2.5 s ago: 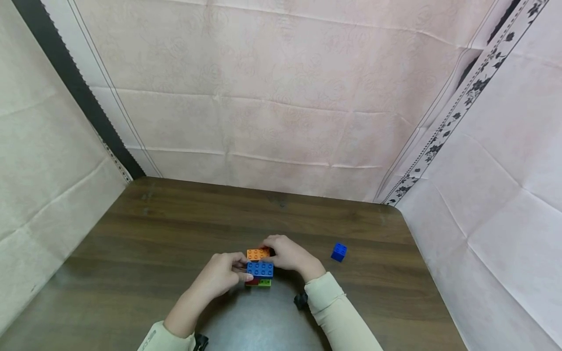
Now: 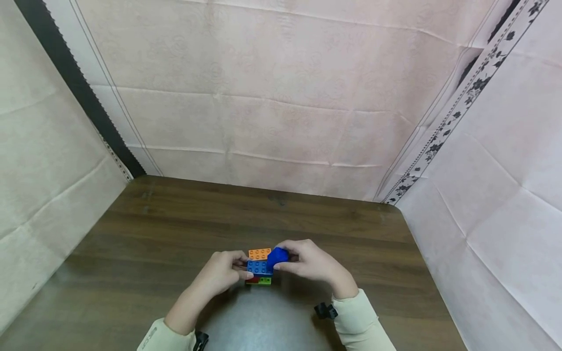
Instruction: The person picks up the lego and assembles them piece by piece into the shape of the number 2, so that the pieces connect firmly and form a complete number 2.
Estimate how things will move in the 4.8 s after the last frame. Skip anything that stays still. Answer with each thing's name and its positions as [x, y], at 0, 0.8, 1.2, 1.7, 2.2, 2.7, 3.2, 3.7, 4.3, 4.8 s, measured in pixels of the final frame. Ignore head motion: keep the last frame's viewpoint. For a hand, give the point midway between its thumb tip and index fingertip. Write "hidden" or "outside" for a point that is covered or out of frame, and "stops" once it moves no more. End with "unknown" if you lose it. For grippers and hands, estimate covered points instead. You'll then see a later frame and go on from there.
dark blue square lego brick: [278, 257] [269, 260] stops
right hand: [271, 261] [261, 265] [260, 267] [260, 266] [260, 266] [260, 267] [261, 268] [261, 269] [261, 254] [262, 251]

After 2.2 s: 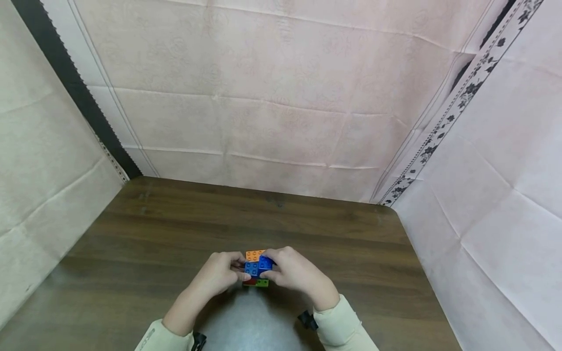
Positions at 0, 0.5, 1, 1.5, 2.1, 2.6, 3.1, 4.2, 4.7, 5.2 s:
orange flat lego brick: [254, 255] [254, 255] [254, 255] [254, 255] [254, 255] [254, 255] [256, 253] [260, 251] [262, 249] [263, 244]
right hand: [258, 267] [257, 268] [258, 270] [258, 270] [258, 255] [259, 252] [256, 257] [260, 254] [261, 251] [261, 247]

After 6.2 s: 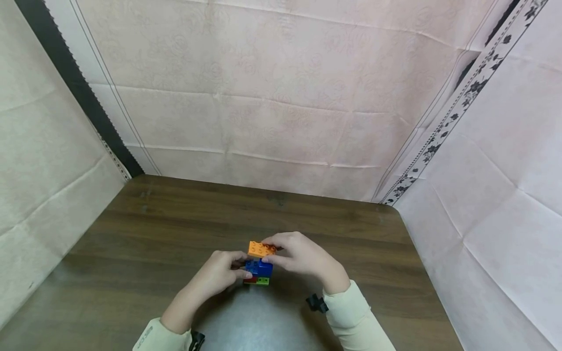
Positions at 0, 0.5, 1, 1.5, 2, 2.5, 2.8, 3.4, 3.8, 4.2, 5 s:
right hand: [260, 253] [261, 259] [263, 260] [258, 260] [258, 259] [258, 260] [257, 260] [259, 260] [262, 262] [267, 264] [274, 251]

